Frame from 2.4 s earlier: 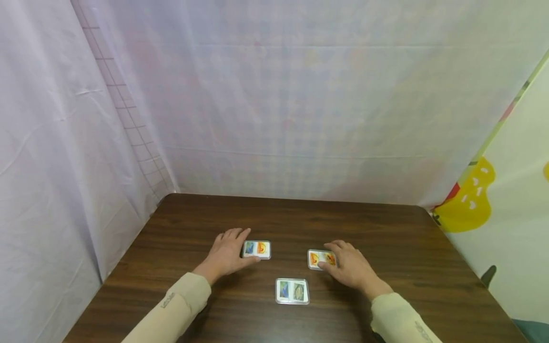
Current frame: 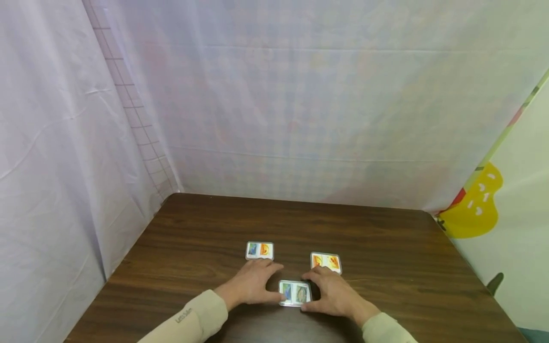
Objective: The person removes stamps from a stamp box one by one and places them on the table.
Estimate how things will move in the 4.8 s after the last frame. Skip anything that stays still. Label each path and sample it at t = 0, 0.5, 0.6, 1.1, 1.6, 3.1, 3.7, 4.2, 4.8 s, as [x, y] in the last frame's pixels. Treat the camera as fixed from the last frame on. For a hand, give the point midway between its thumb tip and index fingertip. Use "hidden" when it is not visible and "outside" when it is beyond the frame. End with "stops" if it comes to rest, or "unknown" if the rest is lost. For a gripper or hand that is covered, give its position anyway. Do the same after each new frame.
left hand: [292, 278] [295, 288] stops

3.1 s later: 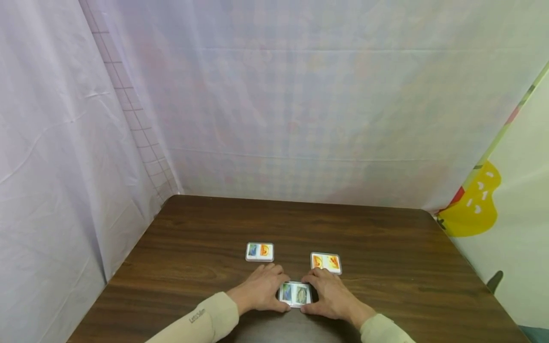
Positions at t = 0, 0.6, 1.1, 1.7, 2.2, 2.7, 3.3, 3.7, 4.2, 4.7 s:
clear plastic box lid: [295, 293] [295, 294] [295, 294] [295, 293] [295, 293] [294, 293] [284, 285] [273, 279] [252, 278] [241, 280]
left hand: [296, 291] [296, 291] [296, 292] [296, 291] [296, 290] [295, 290] [286, 282] [276, 276] [256, 274] [246, 276]

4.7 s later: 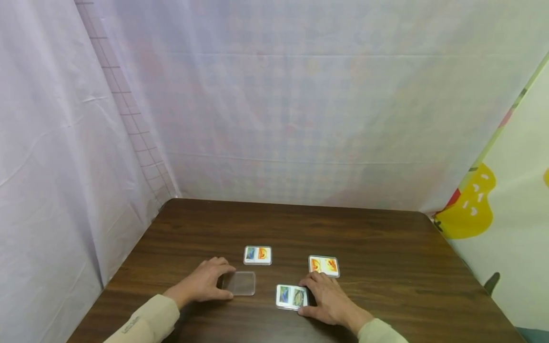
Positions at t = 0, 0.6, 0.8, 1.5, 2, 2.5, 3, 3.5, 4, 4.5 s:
left hand: [243, 279] [239, 281] [241, 280] [259, 274] [272, 278] [285, 278] [291, 280] [292, 283] stops

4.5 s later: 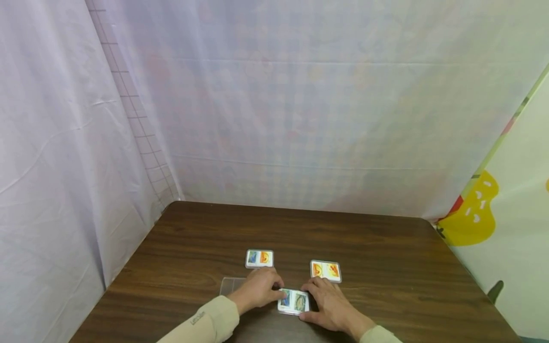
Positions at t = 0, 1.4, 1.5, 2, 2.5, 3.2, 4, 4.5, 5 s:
blue postage stamp: [285, 299] [286, 294] [286, 293] [286, 292] [281, 287] [273, 288] [269, 297] [269, 295] [271, 290]
left hand: [292, 290] [292, 283] [291, 283] [291, 282] [285, 280] [278, 280] [274, 289] [274, 286] [275, 281]

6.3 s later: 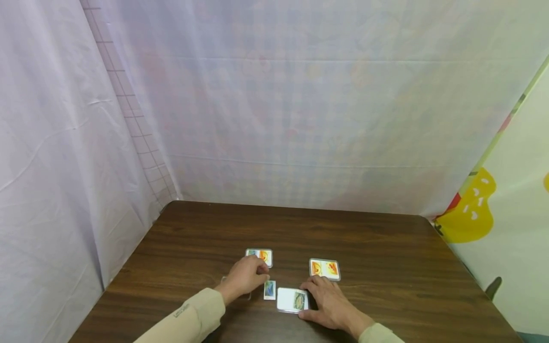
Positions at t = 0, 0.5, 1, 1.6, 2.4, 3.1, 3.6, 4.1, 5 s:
left hand: [276, 273] [280, 272] [289, 276] [299, 283] [304, 287] stops

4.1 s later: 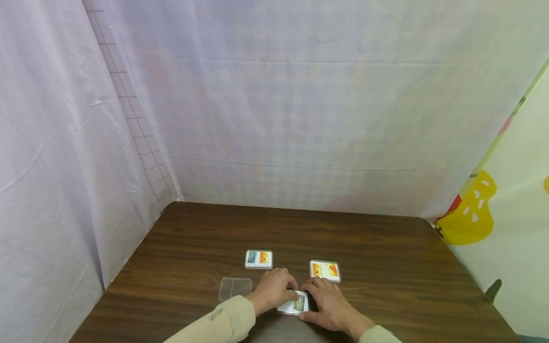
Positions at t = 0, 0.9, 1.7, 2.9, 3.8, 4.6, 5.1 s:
olive-green postage stamp: [299, 303] [299, 303] [300, 301] [289, 285] [268, 297] [268, 312] [268, 314]
left hand: [305, 291] [306, 290] [304, 290] [292, 280] [272, 289] [273, 299] [273, 299]

